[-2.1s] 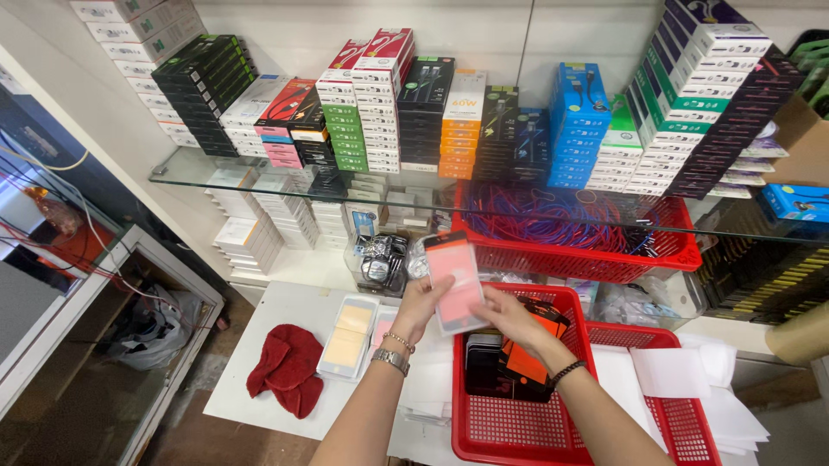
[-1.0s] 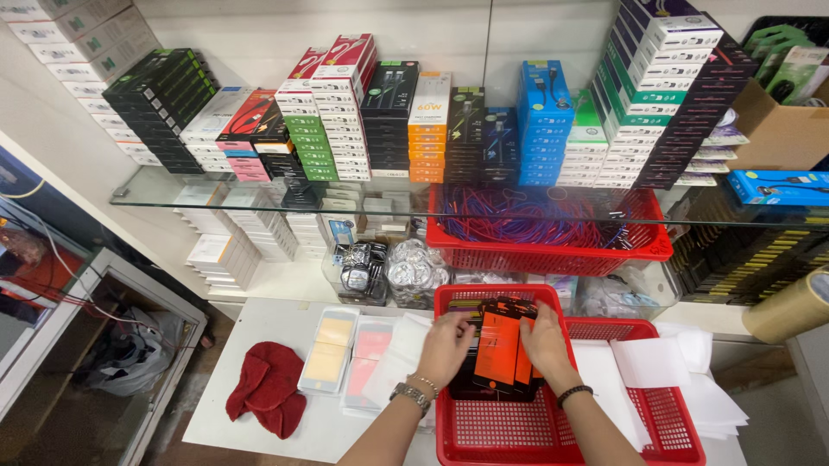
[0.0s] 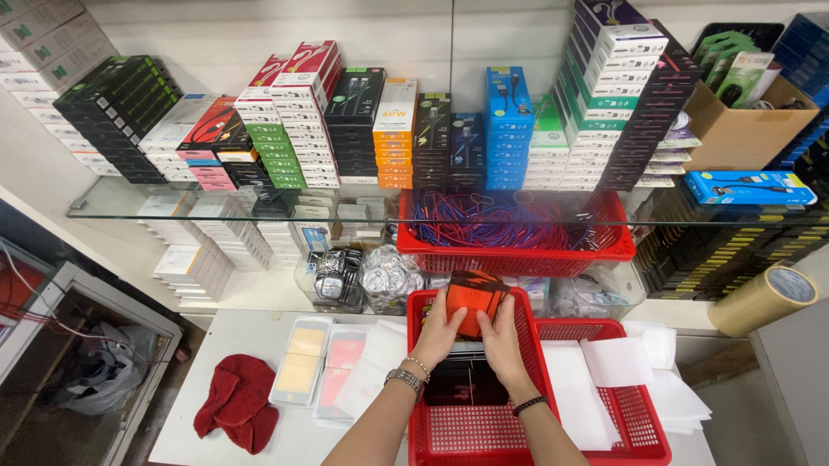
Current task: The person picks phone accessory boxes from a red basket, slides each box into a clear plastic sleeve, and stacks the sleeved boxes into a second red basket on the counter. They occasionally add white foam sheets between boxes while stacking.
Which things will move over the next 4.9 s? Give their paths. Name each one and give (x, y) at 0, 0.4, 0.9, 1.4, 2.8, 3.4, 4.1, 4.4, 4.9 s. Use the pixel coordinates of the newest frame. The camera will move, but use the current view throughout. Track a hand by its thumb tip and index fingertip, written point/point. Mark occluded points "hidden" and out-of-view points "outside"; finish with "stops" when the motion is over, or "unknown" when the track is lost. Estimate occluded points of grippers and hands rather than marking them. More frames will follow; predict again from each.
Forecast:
stack of orange and black screen protectors: (473, 306) (464, 320) (457, 307) (468, 302) (448, 318) (450, 344) (497, 334) (522, 325) (515, 329)
left hand: (464, 310)/(456, 286) (488, 330)/(438, 290) (467, 289)/(433, 294) (450, 281)/(454, 290) (437, 306)/(468, 306) (464, 347)/(469, 336) (491, 323)/(504, 307) (459, 305)/(436, 293) (404, 360)/(356, 344)
right hand: (480, 312)/(491, 291) (475, 335)/(488, 303) (447, 347)/(485, 300) (487, 340)/(494, 288) (477, 297)/(474, 304) (476, 268)/(463, 282) (511, 320)/(496, 323) (520, 316)/(526, 314) (505, 324)/(521, 320)

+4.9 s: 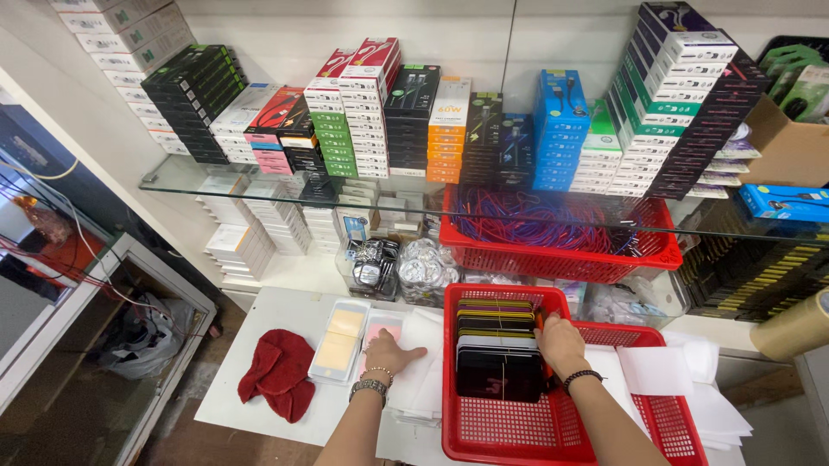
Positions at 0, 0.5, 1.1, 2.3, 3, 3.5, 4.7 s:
stack of orange and black screen protectors: (544, 331) (552, 353) stops
small stack of white foam sleeves: (420, 365) (420, 365) (424, 358) (513, 321) (534, 346) (547, 358) (637, 361)
loose white foam sheet: (654, 370) (654, 370) (654, 370) (654, 370) (662, 359) (569, 315) (631, 362)
left hand: (431, 352)/(384, 333) (438, 352)/(400, 341) (434, 343)/(421, 339) (481, 325)/(480, 292) (512, 324)/(517, 324) (494, 300)/(528, 313) (530, 325)/(534, 323)
right hand: (534, 326)/(549, 323) (522, 317)/(530, 311) (499, 313)/(500, 313) (516, 344)/(532, 311) (601, 342)/(610, 327) (562, 307)/(561, 299) (622, 354)/(635, 352)

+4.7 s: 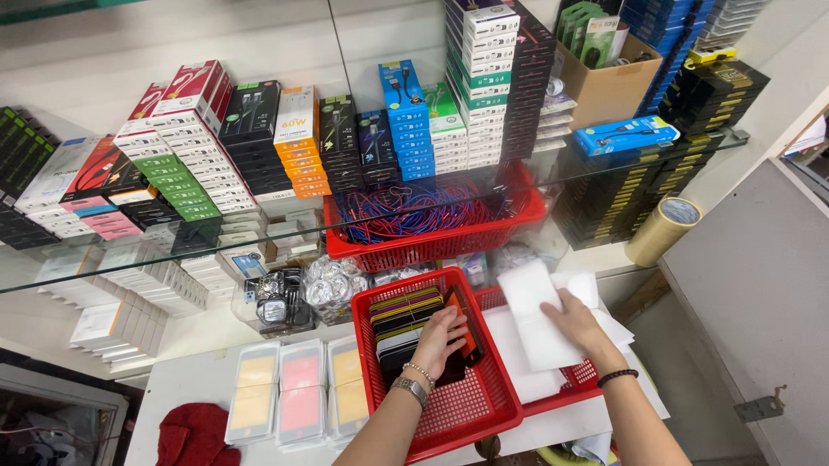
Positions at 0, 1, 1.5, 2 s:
small stack of white foam sleeves: (539, 315) (526, 351) (528, 349) (446, 312)
thick stack of white foam sheets: (521, 360) (521, 360) (523, 352) (433, 316)
left hand: (454, 309)/(459, 305) (438, 313)/(444, 311) (438, 312)/(444, 312) (396, 323)/(397, 318)
right hand: (538, 306)/(549, 300) (506, 311)/(529, 321) (510, 337)/(536, 336) (438, 311)/(456, 276)

